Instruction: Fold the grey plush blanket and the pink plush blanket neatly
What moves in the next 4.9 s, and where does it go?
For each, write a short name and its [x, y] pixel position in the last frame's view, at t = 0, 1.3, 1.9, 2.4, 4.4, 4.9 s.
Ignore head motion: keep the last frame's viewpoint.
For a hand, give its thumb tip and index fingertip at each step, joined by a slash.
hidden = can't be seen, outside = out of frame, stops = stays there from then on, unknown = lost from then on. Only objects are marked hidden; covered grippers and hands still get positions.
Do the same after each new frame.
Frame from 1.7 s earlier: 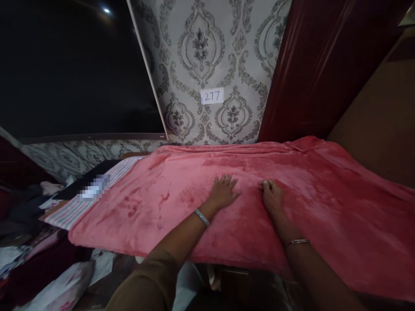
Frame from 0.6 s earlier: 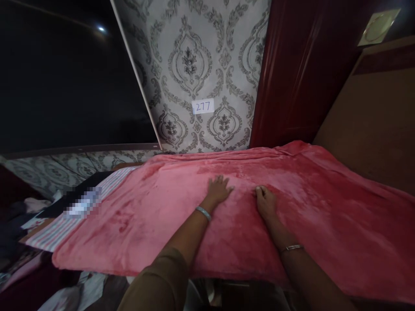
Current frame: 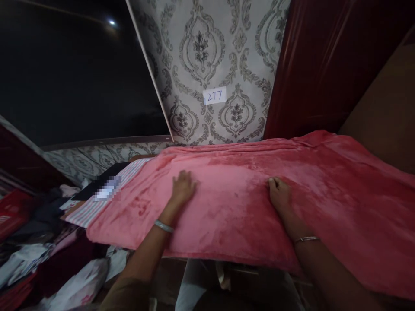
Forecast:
pink plush blanket: [256, 204] [246, 204] [246, 203] [254, 203] [248, 199] [242, 205]
left hand: [196, 182]/[191, 174] [234, 183]/[232, 173] [179, 180]/[178, 174] [202, 188]/[201, 179] unknown

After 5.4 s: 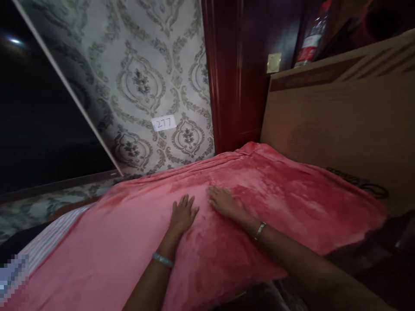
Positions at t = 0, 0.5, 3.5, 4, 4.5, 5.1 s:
pink plush blanket: [207, 225] [217, 211] [218, 230] [213, 231] [210, 229] [212, 223]
right hand: [210, 200]/[205, 192] [238, 175]/[236, 170] [225, 187]/[222, 181] [212, 190]/[209, 189] [214, 187]/[211, 188] [216, 184]/[214, 186]

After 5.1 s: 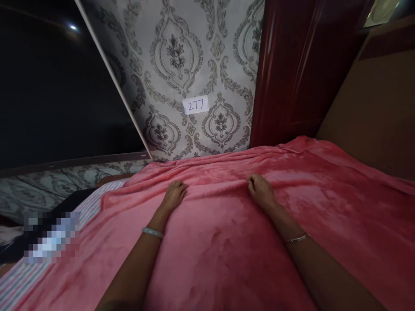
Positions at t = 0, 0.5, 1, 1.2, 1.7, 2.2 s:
pink plush blanket: [240, 225] [237, 224] [233, 214] [231, 214] [230, 214] [234, 214]
left hand: [185, 190]/[188, 187] [176, 182]/[180, 180] [181, 184]/[180, 183] [180, 184]/[179, 184] stops
right hand: [250, 182]/[247, 184] [252, 180]/[251, 181] [275, 172]/[267, 166] [307, 176]/[297, 169] [295, 177]/[288, 175] [309, 175]/[301, 172]

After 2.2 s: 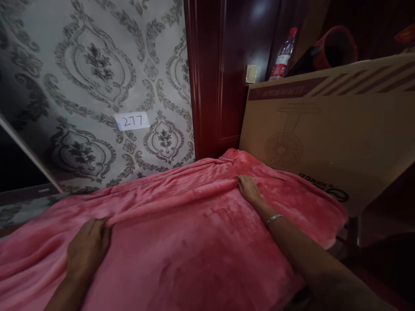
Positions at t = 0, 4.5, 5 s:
pink plush blanket: [187, 238] hidden [204, 243]

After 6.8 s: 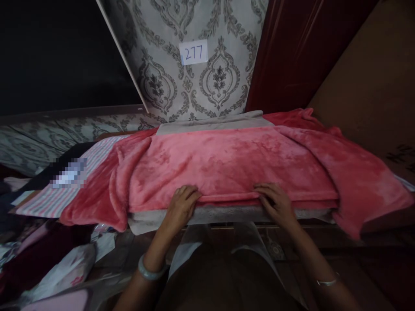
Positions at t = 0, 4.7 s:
left hand: [195, 198]/[203, 195] [114, 151]/[112, 151]
right hand: [260, 194]/[252, 191] [267, 186]/[269, 189]

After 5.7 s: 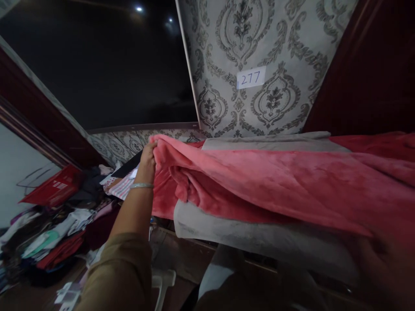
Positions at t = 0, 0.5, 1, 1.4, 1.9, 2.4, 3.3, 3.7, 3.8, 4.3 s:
pink plush blanket: [298, 188] [295, 189] [305, 189] [307, 190] [312, 190] [309, 174] [330, 183] [331, 182] [333, 181] [337, 184]
right hand: [354, 229]/[350, 227] [350, 232]/[349, 229] [332, 231]/[331, 213] [290, 217]/[283, 205] [286, 216]/[281, 203] [374, 175]/[364, 165] [244, 207]/[236, 198] [252, 205]/[242, 199] [251, 207]/[242, 202] [253, 211]/[244, 208]

